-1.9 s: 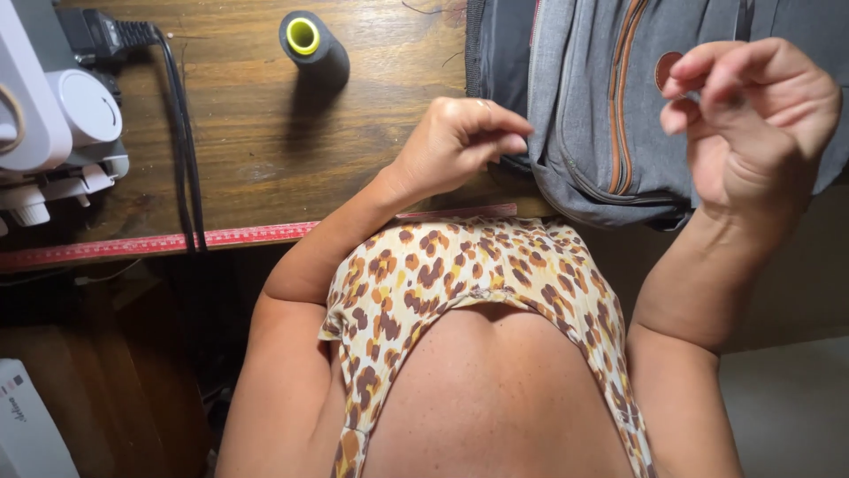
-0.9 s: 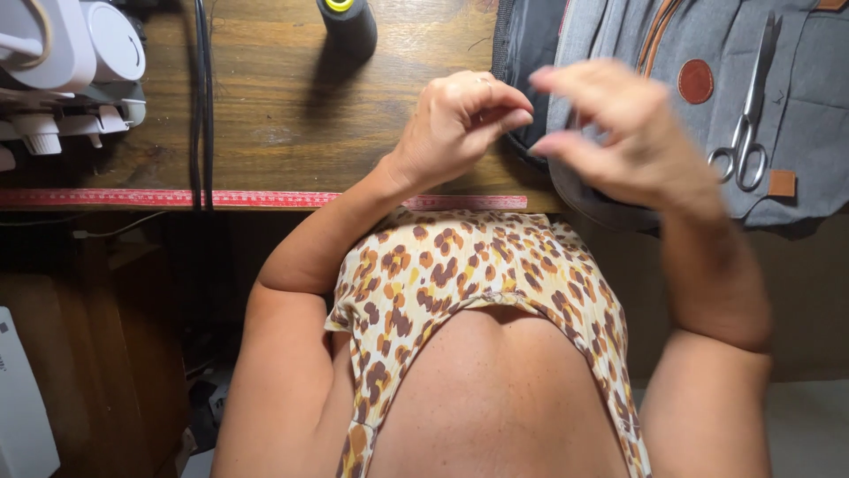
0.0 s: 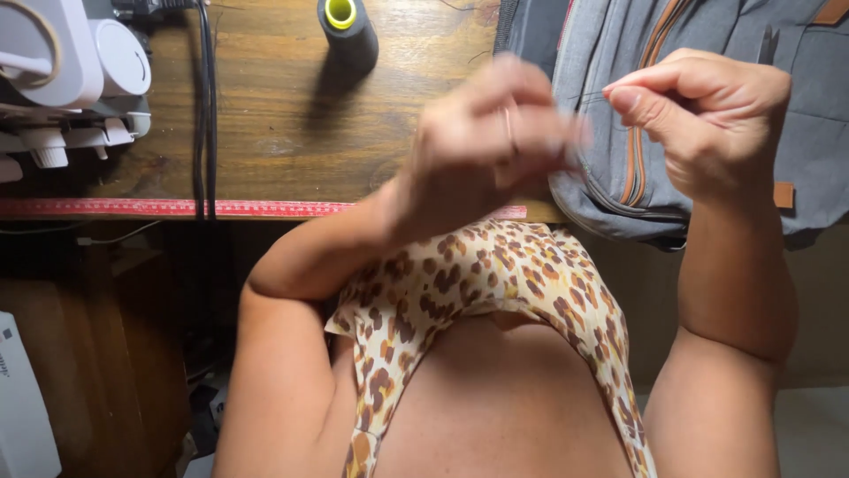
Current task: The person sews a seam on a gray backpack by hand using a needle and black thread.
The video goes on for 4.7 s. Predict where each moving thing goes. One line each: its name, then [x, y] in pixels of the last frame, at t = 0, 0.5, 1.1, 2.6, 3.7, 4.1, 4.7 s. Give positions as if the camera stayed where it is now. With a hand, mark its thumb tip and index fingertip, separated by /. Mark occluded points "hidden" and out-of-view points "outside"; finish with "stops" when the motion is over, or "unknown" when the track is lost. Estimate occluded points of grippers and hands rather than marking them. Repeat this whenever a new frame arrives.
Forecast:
gray backpack: [683, 113] [683, 113] [683, 113] [687, 76] [668, 48] [648, 70] [704, 86]
sewing needle with black thread: [604, 92] [574, 89] [567, 119] hidden hidden hidden hidden
left hand: [573, 179]/[589, 162] [559, 96]/[566, 96] [562, 127]/[550, 117] [522, 178]/[518, 175] [428, 64]/[409, 21] [425, 26]/outside [508, 58]/[499, 52]
right hand: [609, 86]/[617, 89] [572, 93]/[569, 93] [578, 113]/[577, 109] [616, 165]/[622, 155] [835, 192]/outside outside [830, 189]/outside

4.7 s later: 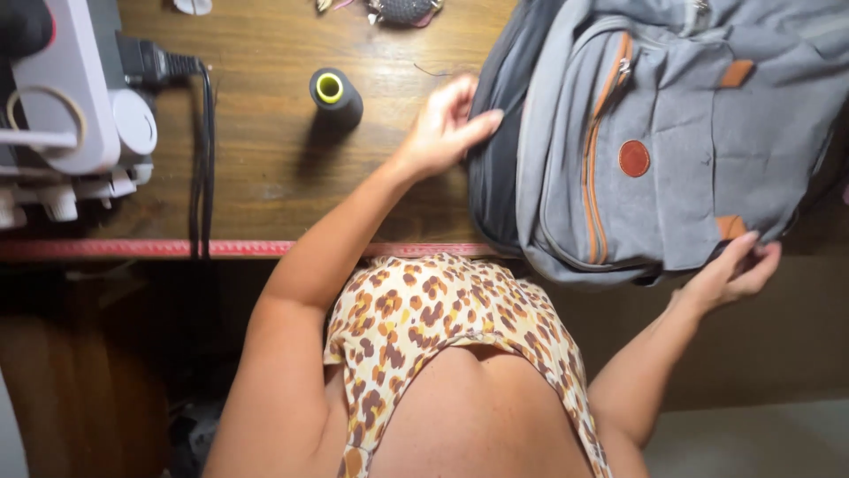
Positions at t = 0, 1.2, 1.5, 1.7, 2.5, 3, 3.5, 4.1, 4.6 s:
gray backpack: [657, 139] [689, 151] [686, 187] [671, 214] [648, 232] [666, 244] [657, 247] [656, 251] [652, 253]
left hand: [498, 117]/[488, 110] [550, 183]/[556, 167] [548, 177]/[553, 173] [540, 201]/[534, 185] [573, 136]/[564, 114] [588, 140]/[578, 154] [569, 179]/[576, 128] [590, 160]/[587, 156] [573, 156]/[573, 153]

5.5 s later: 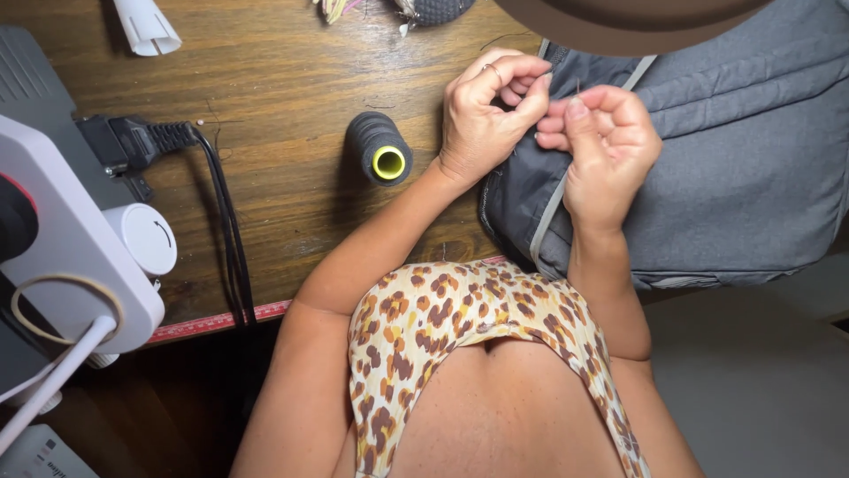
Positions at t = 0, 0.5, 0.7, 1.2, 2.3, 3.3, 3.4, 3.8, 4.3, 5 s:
gray backpack: [677, 149] [676, 151] [672, 152] [672, 151] [661, 144] [663, 140] [665, 143] [657, 142] [652, 138] [651, 138]
sewing needle with black thread: [578, 92] [551, 84] [551, 80] [553, 80] hidden hidden hidden hidden hidden [564, 53]
right hand: [574, 98]/[578, 101] [549, 89]/[550, 95] [549, 89]/[552, 91] [550, 89]/[554, 89] [556, 16]/[576, 15] unknown

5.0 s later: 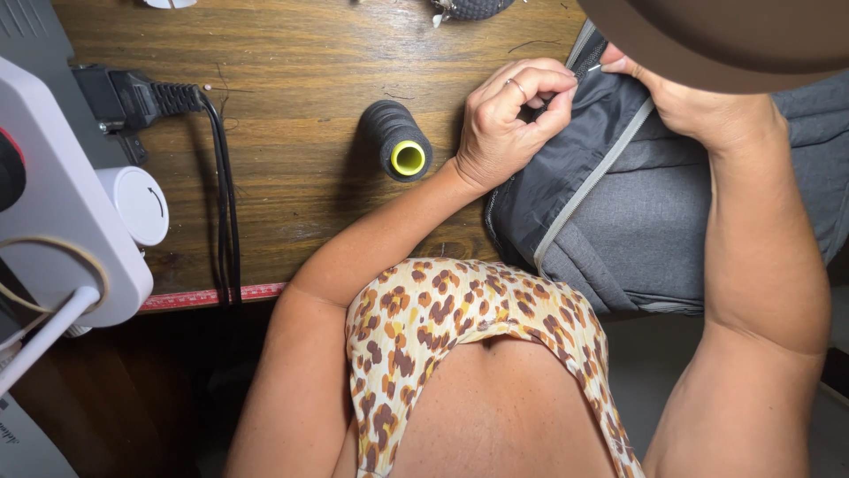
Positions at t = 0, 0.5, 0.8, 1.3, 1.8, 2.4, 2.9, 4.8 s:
left hand: [565, 86]/[569, 87] [558, 85]/[562, 76] [572, 94]/[572, 75] [572, 95]/[576, 77] [571, 94]/[578, 75] [573, 96]/[574, 74] [571, 128]/[581, 72] [582, 91]/[582, 67]
right hand: [618, 52]/[606, 63] [599, 49]/[601, 61] [604, 59]/[600, 63] [600, 64]/[606, 66] [613, 59]/[615, 63] [600, 55]/[610, 50] [590, 85]/[590, 92] [696, 59]/[676, 88]

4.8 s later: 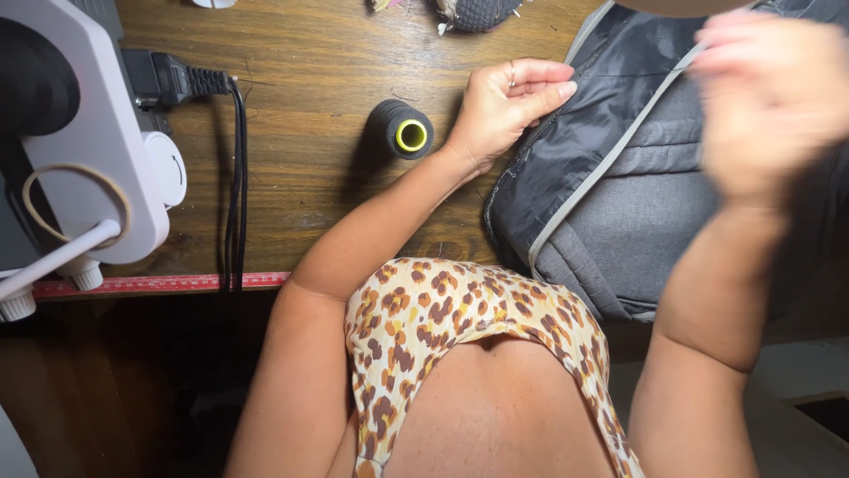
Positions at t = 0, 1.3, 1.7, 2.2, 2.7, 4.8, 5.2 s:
sewing needle with black thread: hidden [600, 80] [595, 83] [589, 85] [577, 91] hidden hidden
left hand: [570, 93]/[569, 74] [576, 104]/[579, 84] [572, 103]/[577, 86] [572, 106]/[573, 86] [572, 126]/[578, 82] [572, 109]/[577, 76] [564, 105]/[568, 84]
right hand: [665, 52]/[650, 78] [647, 53]/[611, 68] [632, 52]/[606, 72] [596, 68]/[600, 75] [609, 91]/[602, 72] unknown

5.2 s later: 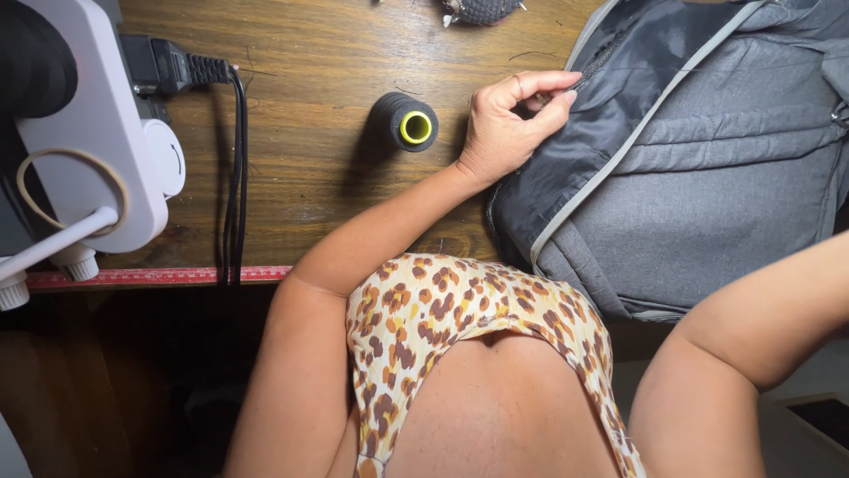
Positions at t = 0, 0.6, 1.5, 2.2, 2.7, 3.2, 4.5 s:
gray backpack: [677, 159] [669, 164] [667, 168] [667, 168] [660, 167] stops
right hand: [818, 77]/[797, 87] [637, 53]/[615, 70] [661, 71]/[623, 79] [618, 61]/[618, 68] [608, 60]/[610, 72] [626, 58]/[629, 70] [603, 65]/[615, 70]

